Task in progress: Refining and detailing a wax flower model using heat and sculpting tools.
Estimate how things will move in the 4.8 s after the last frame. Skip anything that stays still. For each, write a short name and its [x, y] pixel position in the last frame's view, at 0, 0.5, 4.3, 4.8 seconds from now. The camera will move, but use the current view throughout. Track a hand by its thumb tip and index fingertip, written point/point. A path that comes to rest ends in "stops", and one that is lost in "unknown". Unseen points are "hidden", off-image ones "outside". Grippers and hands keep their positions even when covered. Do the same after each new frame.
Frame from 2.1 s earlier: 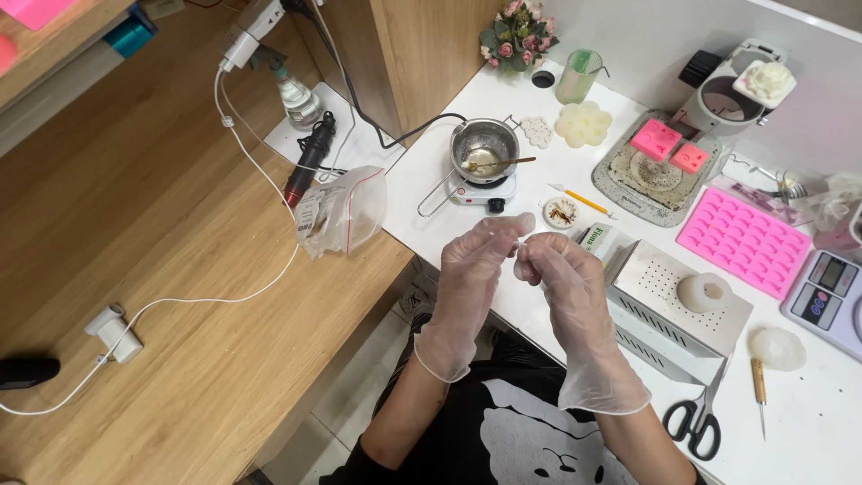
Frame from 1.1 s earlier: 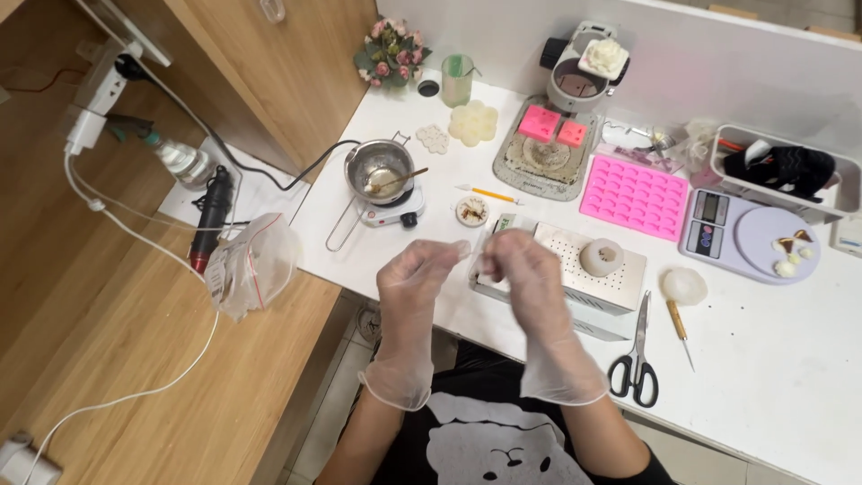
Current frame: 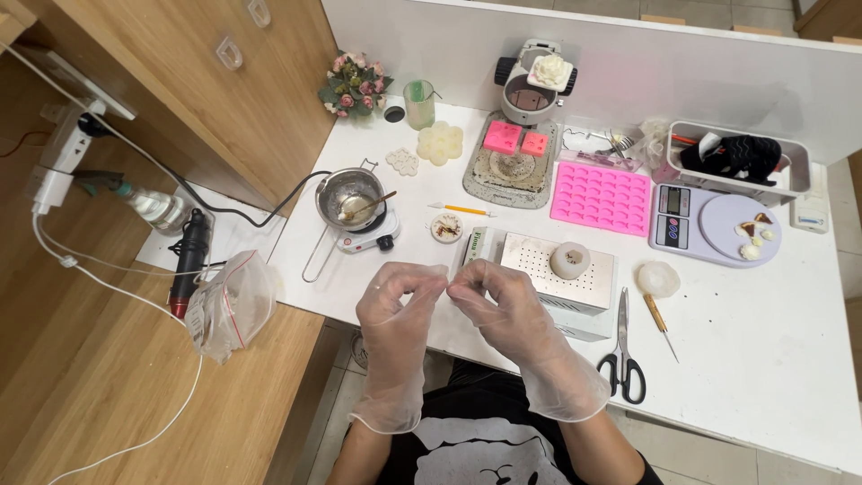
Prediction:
black heat gun with red nozzle: [189, 263] [189, 263] [177, 379] [125, 446]
short white candle wick: [447, 284] hidden [561, 229] hidden
left hand: [441, 282]/[439, 282] [439, 287]/[436, 274] [196, 454]/[241, 402] [171, 467]/[196, 460]
right hand: [452, 291]/[461, 292] [625, 240]/[622, 235] unknown

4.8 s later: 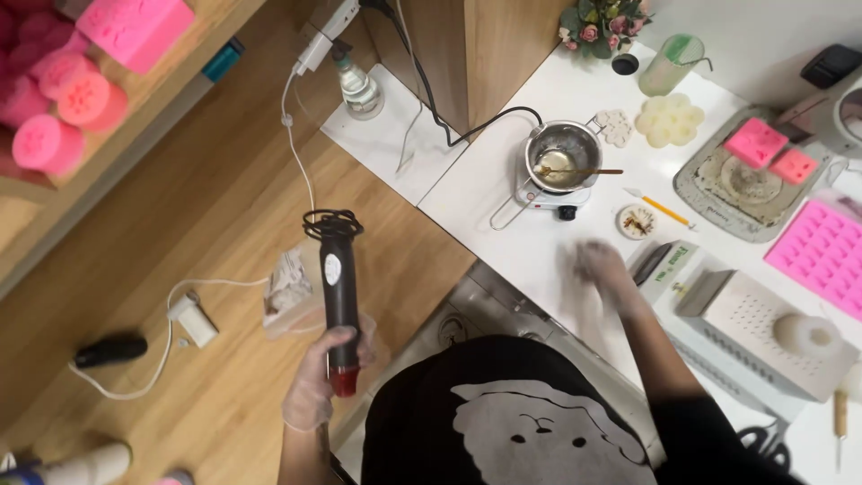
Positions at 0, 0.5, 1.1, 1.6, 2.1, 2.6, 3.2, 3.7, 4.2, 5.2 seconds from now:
black heat gun with red nozzle: [339, 307] [344, 275] [361, 273] [257, 271] [290, 218] [391, 242] [378, 197] stops
left hand: [347, 331]/[360, 331] [348, 299]/[363, 300] [328, 323]/[355, 314] [263, 317]/[279, 307] [286, 252]/[281, 228] [371, 257]/[369, 251] [330, 68]/[316, 53] [331, 49]/[318, 34] [323, 26]/[314, 22] [318, 153]/[290, 131]
right hand: [580, 245]/[574, 250] [569, 218]/[582, 223] [416, 170]/[374, 201] outside outside [397, 78]/[385, 111] [382, 40]/[386, 60] [364, 36]/[370, 61] [360, 33]/[366, 41] [453, 144]/[459, 115]

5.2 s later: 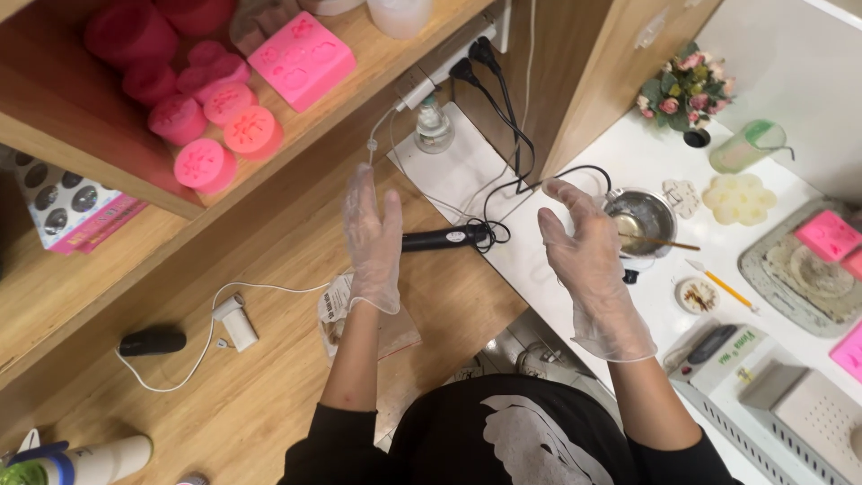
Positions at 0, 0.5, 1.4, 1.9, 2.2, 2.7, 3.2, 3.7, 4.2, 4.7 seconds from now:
black heat gun with red nozzle: [434, 240] [450, 256] [510, 278] [595, 291] [579, 306] [553, 316] [512, 296] [501, 254] [492, 261] [547, 274]
white wax flower in small square pot: hidden outside outside outside outside outside outside [784, 413] [790, 427] [790, 427]
left hand: [395, 196]/[369, 169] [442, 264]/[443, 256] [516, 312]/[522, 266] [606, 315]/[592, 272] [597, 327]/[576, 282] [576, 332]/[552, 292] [528, 311]/[514, 274] [510, 273]/[504, 237] [497, 278]/[492, 254] [549, 290]/[542, 264]
right hand: [543, 214]/[552, 187] [605, 348]/[603, 336] outside outside outside outside outside [764, 442]/[819, 386] outside outside

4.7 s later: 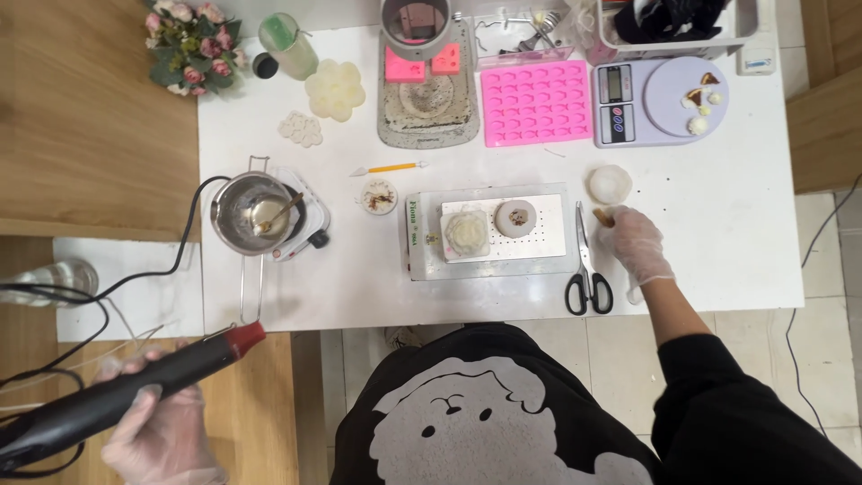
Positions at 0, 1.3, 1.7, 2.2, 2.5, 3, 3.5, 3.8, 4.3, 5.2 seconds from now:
black heat gun with red nozzle: [119, 399] [93, 415] [52, 391] [96, 383] [114, 373] [89, 376] [85, 383] [92, 378] [160, 420] [74, 433]
wooden-handled awl: [603, 218] [527, 230] [430, 214] [350, 220] [342, 206] [302, 289] [263, 316] [263, 314] [346, 256] [270, 324]
left hand: [152, 394]/[116, 388] [129, 412]/[86, 392] [1, 410]/[9, 342] outside/[19, 333] outside/[38, 350] outside outside outside/[1, 388] [78, 376]/[127, 367] outside
right hand: [604, 227]/[611, 225] [524, 233]/[535, 220] [428, 219]/[435, 212] [342, 214]/[347, 205] [331, 206]/[336, 204] [300, 296]/[297, 282] [261, 329]/[257, 311] [259, 327]/[257, 310] [345, 264]/[343, 247] [269, 335]/[265, 319]

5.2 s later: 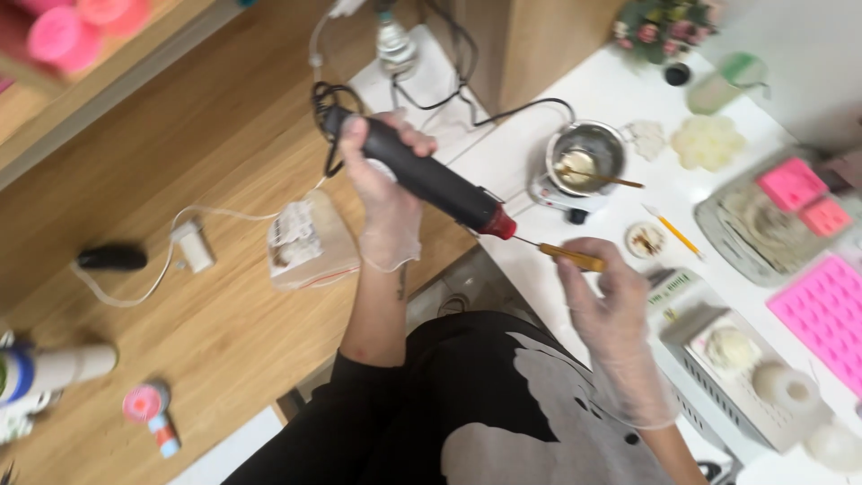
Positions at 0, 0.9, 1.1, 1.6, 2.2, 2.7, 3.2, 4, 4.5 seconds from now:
black heat gun with red nozzle: [420, 172] [436, 176] [432, 174] [437, 173] [435, 170] [445, 170] [514, 173] [692, 208] [655, 194]
wooden-handled awl: [566, 255] [559, 250] [556, 249] [543, 250] [565, 221] [562, 230] [640, 259] [785, 341] [738, 327]
left hand: [356, 120]/[391, 123] [370, 117]/[410, 128] [366, 116]/[408, 129] [360, 118]/[410, 128] [362, 112]/[407, 123] [380, 111]/[423, 122] [464, 104]/[502, 120] [680, 117]/[705, 148] [631, 104]/[663, 138]
right hand: [564, 261]/[570, 248] [550, 256]/[557, 245] [548, 258]/[554, 244] [559, 230]/[541, 241] [572, 194]/[553, 206] [559, 226]/[555, 226] [641, 254]/[642, 252] [783, 336]/[770, 330] [746, 336]/[746, 324]

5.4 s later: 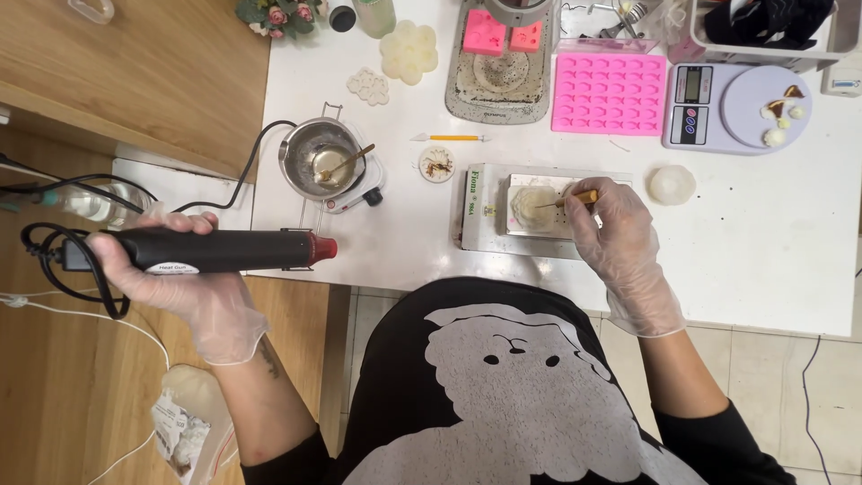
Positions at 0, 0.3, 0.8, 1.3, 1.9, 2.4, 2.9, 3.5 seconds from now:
black heat gun with red nozzle: [209, 251] [206, 254] [206, 257] [206, 259] [218, 254] [159, 309] [153, 382] [242, 314]
wooden-handled awl: [576, 199] [575, 199] [569, 199] [567, 198] [540, 199] [379, 236] [393, 235] [430, 251]
left hand: [86, 244]/[149, 230] [86, 250]/[147, 231] [87, 255]/[146, 236] [89, 257]/[150, 239] [86, 258]/[157, 233] [43, 309]/[120, 275] [74, 373]/[134, 343] [197, 277]/[217, 279]
right hand: [569, 199]/[576, 197] [564, 201]/[574, 198] [558, 202]/[571, 197] [556, 201]/[569, 196] [540, 198]/[542, 195] [377, 239]/[377, 231] [394, 231]/[394, 224] [433, 248]/[436, 239]

